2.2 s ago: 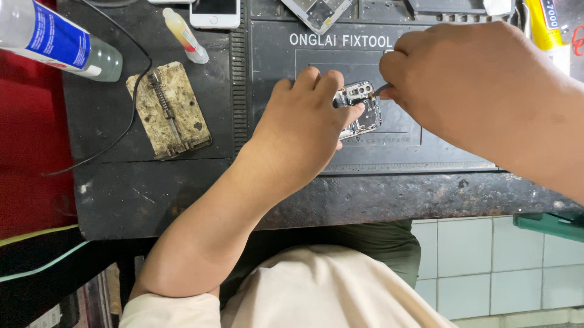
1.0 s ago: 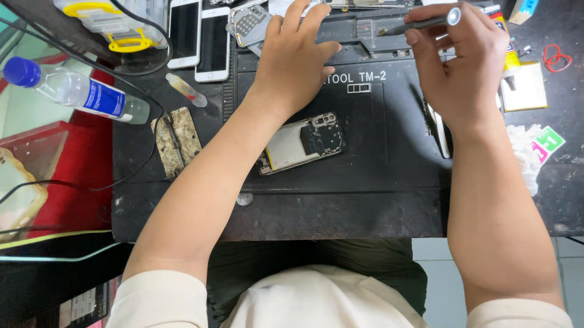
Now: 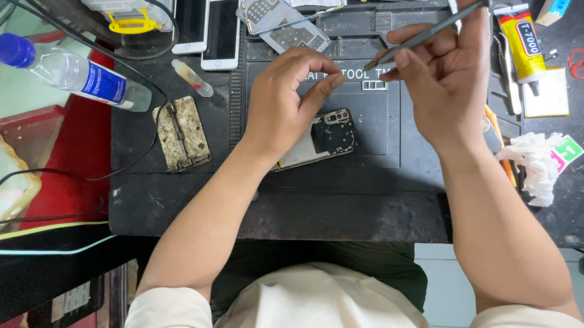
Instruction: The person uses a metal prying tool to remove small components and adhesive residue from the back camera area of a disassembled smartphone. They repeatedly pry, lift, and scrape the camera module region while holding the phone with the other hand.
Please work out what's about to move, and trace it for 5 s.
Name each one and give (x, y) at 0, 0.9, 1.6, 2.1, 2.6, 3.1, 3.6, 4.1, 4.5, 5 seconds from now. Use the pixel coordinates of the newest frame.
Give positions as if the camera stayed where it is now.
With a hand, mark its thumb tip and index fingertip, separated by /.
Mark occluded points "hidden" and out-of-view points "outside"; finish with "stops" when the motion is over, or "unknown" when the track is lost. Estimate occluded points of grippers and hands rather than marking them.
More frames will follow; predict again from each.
opened smartphone without back cover: (312, 140) (312, 140) (312, 140) (312, 140) (312, 140) (319, 132) (309, 110) (330, 112) (337, 116) (337, 117)
gray precision screwdriver: (423, 36) (434, 66) (432, 69) (428, 71) (440, 51) (442, 44) (476, 35) (455, 75) (439, 85) (419, 83)
left hand: (342, 75)/(336, 75) (333, 89)/(350, 111) (333, 88)/(350, 109) (333, 88)/(348, 106) (330, 108)/(321, 95) (329, 159)/(319, 112) (335, 101)/(331, 77) (343, 114)/(330, 56) (350, 119)/(343, 61) (351, 120)/(346, 62)
right hand: (404, 49)/outside (390, 88)/(462, 29) (395, 82)/(478, 27) (405, 73)/(495, 23) (410, 57)/(509, 13) (421, 49)/(521, 12) (458, 40)/(539, 17) (416, 82)/(538, 41) (404, 91)/(510, 82) (396, 89)/(483, 77)

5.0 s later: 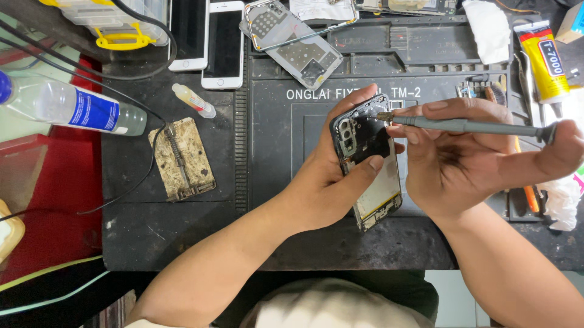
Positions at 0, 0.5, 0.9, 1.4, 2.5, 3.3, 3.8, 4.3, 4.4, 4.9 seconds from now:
opened smartphone without back cover: (368, 162) (362, 160) (362, 160) (368, 166) (364, 164) (336, 136) (333, 157) stops
gray precision screwdriver: (461, 125) (451, 133) (450, 133) (496, 116) (476, 167) (406, 120) (395, 122) (393, 121) (394, 117) (405, 109)
left hand: (378, 159)/(370, 92) (375, 159)/(368, 91) (375, 159)/(369, 91) (378, 163)/(373, 93) (377, 170)/(379, 102) (341, 144)/(349, 82) (333, 141)/(349, 91) (333, 142)/(346, 91) (332, 142)/(346, 91) (333, 135)/(338, 79)
right hand: (424, 122)/(558, 139) (419, 129)/(535, 155) (419, 128)/(535, 156) (462, 124)/(528, 118) (428, 156)/(445, 136) (415, 135)/(454, 125) (401, 122)/(429, 127) (390, 126)/(410, 115) (390, 123)/(404, 111) (402, 108)/(411, 100)

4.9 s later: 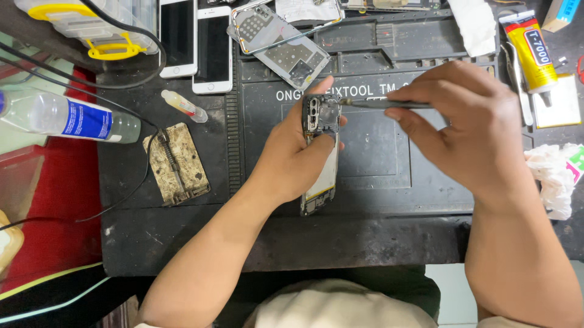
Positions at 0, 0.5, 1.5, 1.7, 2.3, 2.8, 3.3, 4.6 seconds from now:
opened smartphone without back cover: (321, 153) (305, 135) (306, 141) (320, 151) (326, 153) (328, 154) (324, 151) (325, 136)
gray precision screwdriver: (392, 104) (453, 22) (434, 34) (416, 65) (406, 75) (422, 82) (416, 96) (455, 57)
left hand: (323, 133)/(326, 78) (310, 114)/(299, 83) (311, 106)/(326, 87) (333, 112)/(348, 99) (340, 118)/(347, 114) (340, 116)/(348, 117) (340, 118)/(343, 119) (330, 130)/(325, 67)
right hand: (389, 103)/(398, 95) (442, 29)/outside (411, 46)/outside (403, 72)/(464, 9) (386, 89)/(452, 26) (391, 93)/(489, 33) (378, 105)/(482, 56) (435, 66)/(530, 12)

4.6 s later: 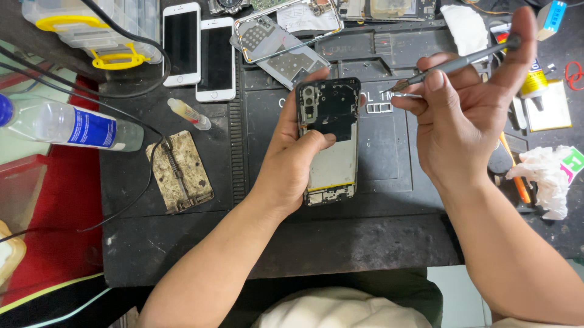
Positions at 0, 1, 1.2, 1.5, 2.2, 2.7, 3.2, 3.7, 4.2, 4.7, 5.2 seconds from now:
opened smartphone without back cover: (329, 142) (338, 149) (338, 149) (335, 152) (317, 129) (319, 126) (314, 125) (286, 135) (281, 135) (288, 139) (308, 160)
gray precision screwdriver: (452, 66) (444, 106) (439, 105) (419, 113) (390, 110) (390, 110) (382, 108) (470, 46) (419, 44) (383, 58) (421, 58)
left hand: (334, 136)/(329, 76) (343, 153)/(347, 86) (343, 152)/(348, 86) (340, 149)/(342, 85) (324, 149)/(333, 82) (324, 149)/(333, 80) (320, 145)/(326, 80) (294, 111)/(282, 62) (282, 99)/(271, 61) (286, 100)/(278, 61) (298, 103)/(310, 98)
right hand: (433, 74)/(520, 23) (419, 104)/(534, 100) (415, 104)/(521, 101) (408, 116)/(477, 110) (401, 112)/(414, 118) (395, 110)/(405, 107) (374, 111)/(386, 105) (462, 52)/(473, 39) (398, 56)/(455, 12) (378, 66)/(401, 48) (413, 65)/(472, 12)

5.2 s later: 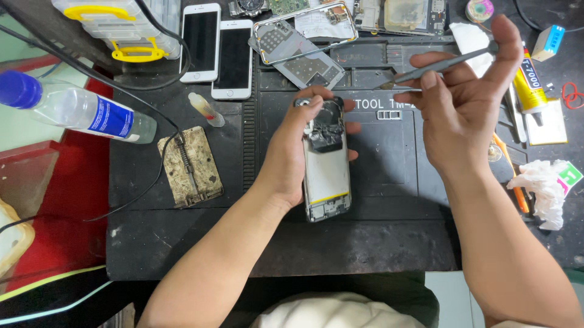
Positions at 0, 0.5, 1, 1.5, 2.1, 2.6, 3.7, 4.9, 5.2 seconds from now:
opened smartphone without back cover: (325, 159) (340, 173) (339, 173) (341, 175) (338, 174) (339, 173) (343, 170) stops
gray precision screwdriver: (436, 67) (427, 92) (429, 97) (437, 102) (438, 108) (430, 123) (438, 84) (407, 159) (404, 159)
left hand: (319, 103)/(329, 99) (354, 115)/(368, 121) (356, 120)/(364, 123) (359, 123)/(368, 130) (357, 121)/(366, 123) (354, 118)/(362, 121) (322, 118)/(361, 104) (323, 125)/(367, 101) (325, 124)/(366, 102)
right hand: (429, 74)/(487, 28) (417, 101)/(485, 50) (412, 107)/(506, 56) (417, 114)/(518, 69) (412, 119)/(507, 84) (397, 128)/(483, 117) (438, 88)/(476, 51) (379, 161)/(465, 159) (377, 160)/(466, 161)

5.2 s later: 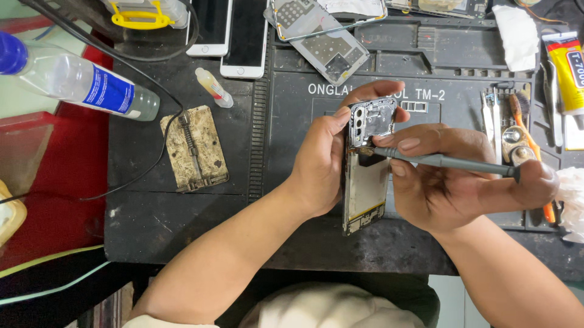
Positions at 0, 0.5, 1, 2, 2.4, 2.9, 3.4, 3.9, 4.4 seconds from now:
opened smartphone without back cover: (368, 166) (350, 152) (346, 153) (345, 151) (319, 132) (325, 141) (327, 143) (334, 147) (330, 155)
gray precision screwdriver: (438, 161) (420, 158) (405, 153) (399, 148) (531, 54) (479, 36) (469, 34) (475, 33) (475, 37)
left hand: (348, 114)/(396, 91) (343, 107)/(381, 78) (337, 105)/(375, 78) (334, 99)/(372, 76) (270, 57)/(329, 56) (278, 63)/(338, 64) (286, 62)/(336, 72) (306, 64)/(338, 81) (344, 81)/(360, 72)
right hand: (402, 159)/(525, 174) (412, 164)/(453, 156) (415, 154)/(435, 160) (386, 155)/(410, 145) (516, 63)/(539, 52) (459, 49)/(497, 12) (452, 46)/(481, 22) (458, 44)/(490, 19) (464, 46)/(487, 4)

